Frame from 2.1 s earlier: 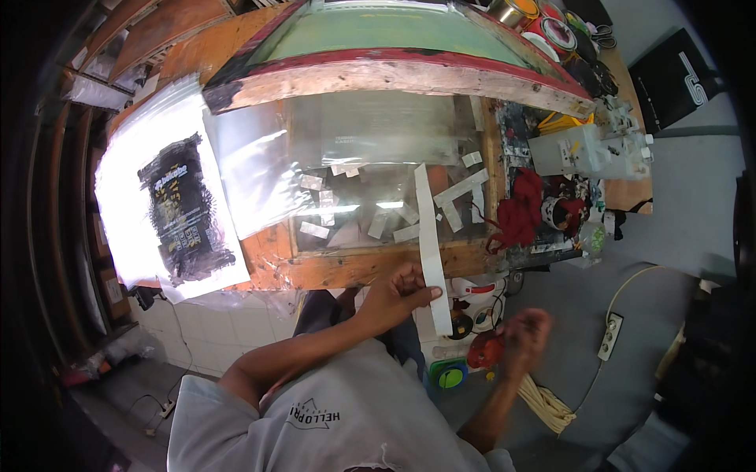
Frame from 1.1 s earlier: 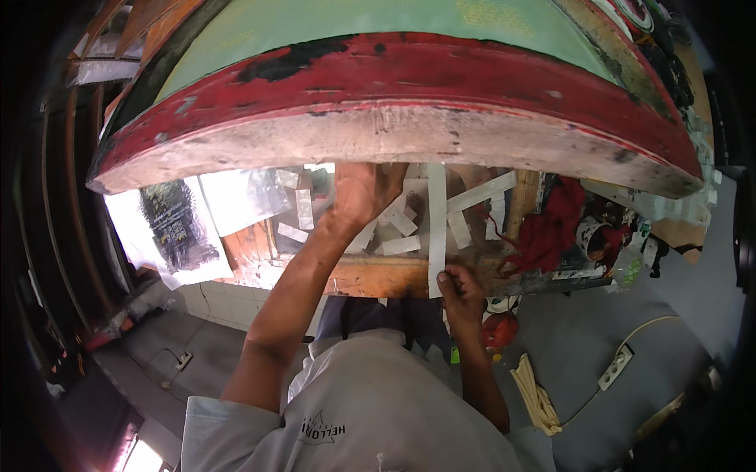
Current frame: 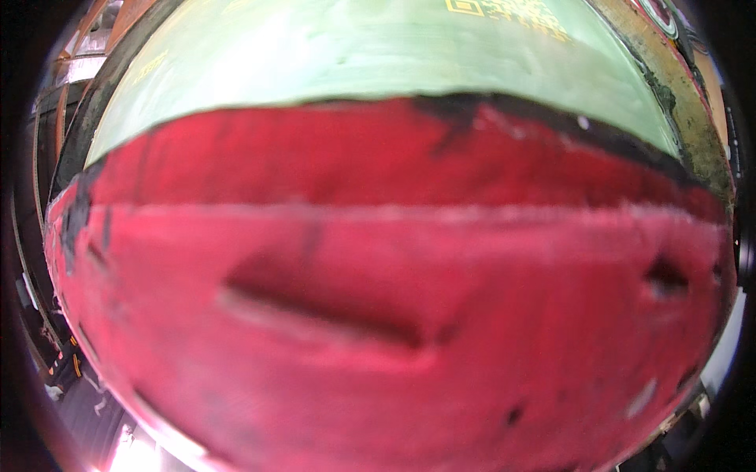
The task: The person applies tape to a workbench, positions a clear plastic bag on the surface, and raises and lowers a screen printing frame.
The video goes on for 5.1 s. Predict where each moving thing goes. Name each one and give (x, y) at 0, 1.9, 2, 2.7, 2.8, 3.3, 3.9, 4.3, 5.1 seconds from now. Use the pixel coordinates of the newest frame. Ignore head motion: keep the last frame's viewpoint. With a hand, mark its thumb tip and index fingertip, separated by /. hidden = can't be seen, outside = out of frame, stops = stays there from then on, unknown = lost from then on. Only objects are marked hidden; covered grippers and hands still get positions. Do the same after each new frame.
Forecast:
white tape strip: hidden (425, 200) (425, 201) (425, 225) (425, 230) hidden hidden hidden (312, 207)
clear plastic zip bag: hidden (294, 165) (295, 167) hidden hidden hidden hidden hidden (354, 152)
left hand: (423, 273)/(427, 241) (433, 160)/(398, 132) (432, 160)/(397, 134) (416, 169)/(397, 144) (415, 170)/(397, 145) (393, 184)/(381, 156) (403, 249)/(398, 216) (392, 182)/(387, 155) (267, 166)/(257, 153)
right hand: (418, 305)/(421, 294) (408, 267)/(432, 251) (407, 266)/(432, 251) (411, 260)/(431, 248) (410, 258)/(432, 246) (413, 260)/(432, 244) (408, 276)/(415, 266) (420, 262)/(435, 246) (304, 258)/(318, 239)

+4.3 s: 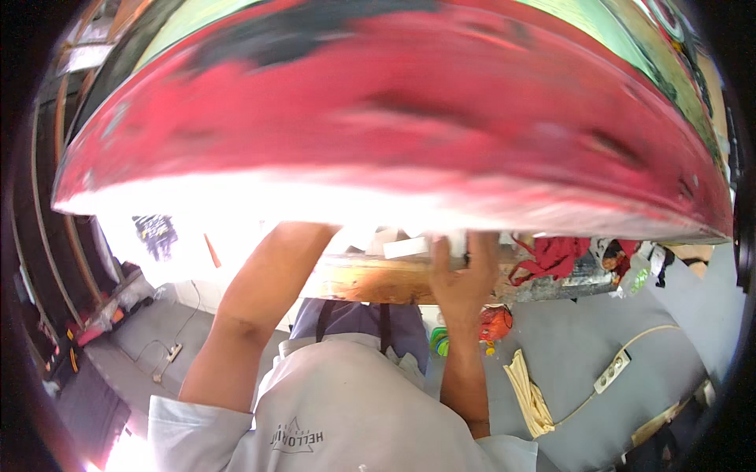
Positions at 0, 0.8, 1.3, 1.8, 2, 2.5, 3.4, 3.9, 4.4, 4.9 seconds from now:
white tape strip: hidden (330, 180) (325, 211) hidden hidden hidden (362, 215) (426, 291) (369, 232) (390, 239)
red wooden screen printing frame with green mesh: (396, 71) (396, 71) (396, 71) (396, 71) (396, 71) (396, 71) (396, 71) (396, 71) outside outside
left hand: (429, 156)/(424, 130) (300, 132)/(286, 121) (322, 128)/(306, 122) (272, 163)/(265, 148) (264, 175)/(259, 158) (271, 163)/(266, 143) (284, 116)/(282, 97) (231, 148)/(218, 121) (154, 156)/(174, 123) (65, 116)/(109, 97)
right hand: (447, 240)/(462, 224) (329, 231)/(348, 210) (325, 231)/(344, 212) (327, 239)/(335, 235) (329, 240)/(337, 236) (339, 251)/(345, 246) (368, 270)/(390, 248) (433, 338)/(456, 325) (432, 276)/(432, 252) (503, 235)/(524, 210)

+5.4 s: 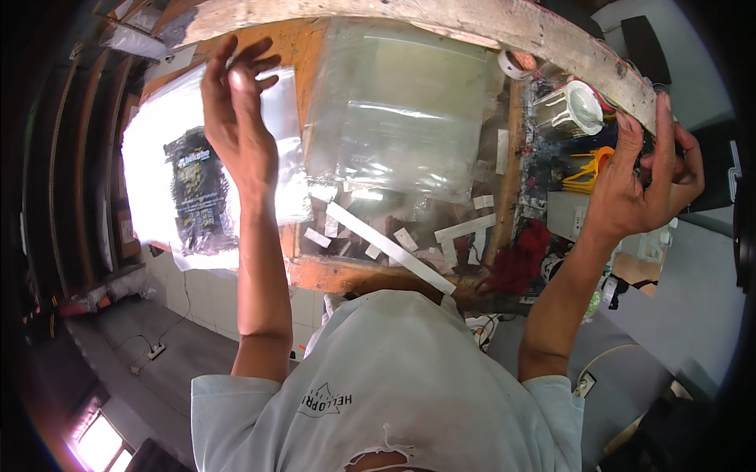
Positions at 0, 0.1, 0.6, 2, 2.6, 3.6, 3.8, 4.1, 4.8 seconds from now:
red wooden screen printing frame with green mesh: (455, 14) (465, 11) (444, 9) (445, 10) (446, 14) (433, 14) (437, 19) (433, 17) (430, 17)
left hand: (249, 69)/(245, 45) (319, 104)/(294, 77) (416, 193)/(410, 159) unknown
right hand: (617, 110)/(650, 97) (621, 102)/(655, 87) (628, 94)/(662, 73) (627, 99)/(662, 81) (626, 99)/(663, 83) (619, 108)/(657, 89) (618, 112)/(656, 91) (621, 112)/(657, 91) (628, 109)/(661, 91)

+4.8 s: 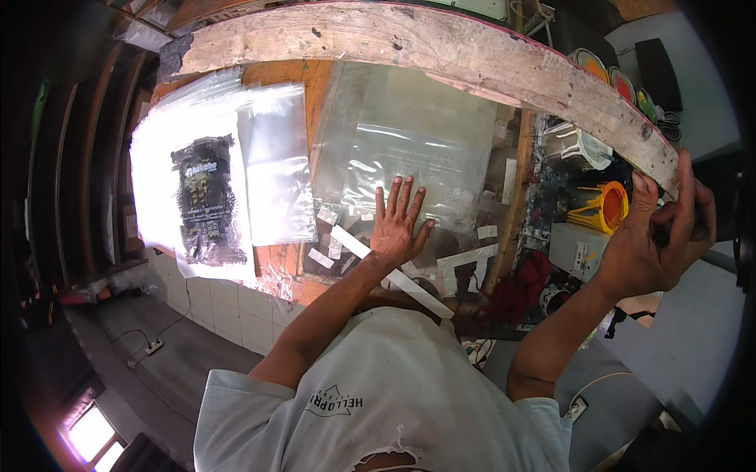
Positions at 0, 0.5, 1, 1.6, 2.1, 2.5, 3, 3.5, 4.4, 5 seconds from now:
red wooden screen printing frame with green mesh: (449, 44) (454, 45) (457, 51) (468, 52) (458, 48) (457, 41) (494, 37) (506, 60) (481, 65) (483, 67)
right hand: (643, 165)/(679, 152) (634, 166)/(676, 150) (633, 164)/(677, 151) (626, 164)/(675, 151) (630, 164)/(676, 149) (639, 165)/(676, 150) (647, 163)/(679, 151) (642, 162)/(677, 149) (638, 164)/(676, 154) (628, 163)/(674, 159)

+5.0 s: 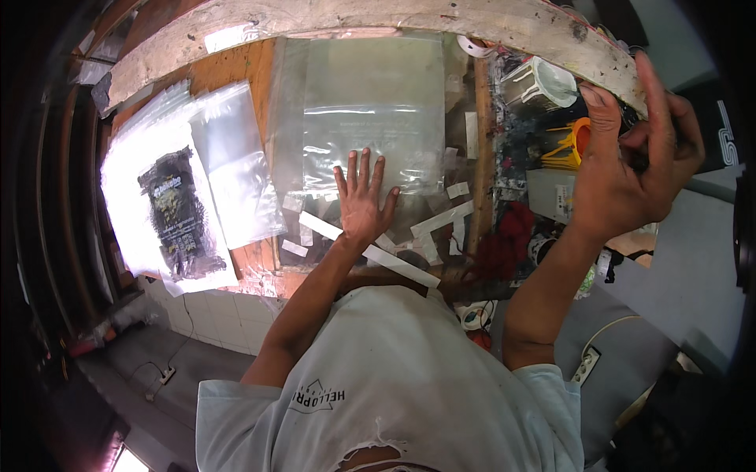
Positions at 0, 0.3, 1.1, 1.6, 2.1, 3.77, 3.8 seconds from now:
red wooden screen printing frame with green mesh: (396, 12) (393, 10) (425, 6) outside outside outside outside
left hand: (393, 190)/(382, 156) (393, 190)/(382, 157) (392, 189)/(379, 156) (389, 187)/(375, 155) (389, 183)/(374, 152) (415, 226)/(411, 194) (416, 232)/(413, 200)
right hand: (586, 81)/(638, 65) (583, 82)/(635, 58) (569, 80)/(637, 57) (574, 56)/(643, 39) (585, 52)/(639, 29) (592, 51)/(632, 24) (594, 51)/(632, 24)

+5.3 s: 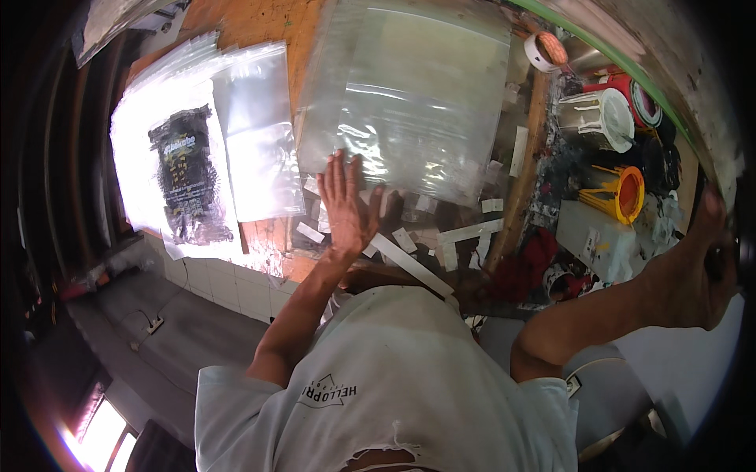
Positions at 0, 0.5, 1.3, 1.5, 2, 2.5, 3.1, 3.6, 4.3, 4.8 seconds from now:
red wooden screen printing frame with green mesh: (591, 29) (606, 39) outside outside outside outside outside outside outside outside
white sheet with black test print: (189, 177) (189, 177) (189, 177) (189, 177) (189, 177) (189, 177) (189, 177) (206, 166) (204, 166) (156, 155)
left hand: (380, 189)/(354, 154) (342, 162)/(323, 118) (349, 154)/(332, 104) (319, 148)/(296, 119) (302, 161)/(278, 142) (377, 147)/(365, 134) (254, 128)/(236, 120) (177, 166)/(161, 168) (170, 159)/(159, 158) (120, 171)/(117, 173)
right hand: (711, 187)/(707, 214) (706, 188)/(704, 209) (707, 187)/(731, 195) (706, 181)/(731, 178) (697, 170)/(729, 163) (696, 155)/(726, 145) (700, 157)/(727, 148) (705, 167)/(730, 156) (705, 180)/(731, 167) (704, 178)/(729, 166)

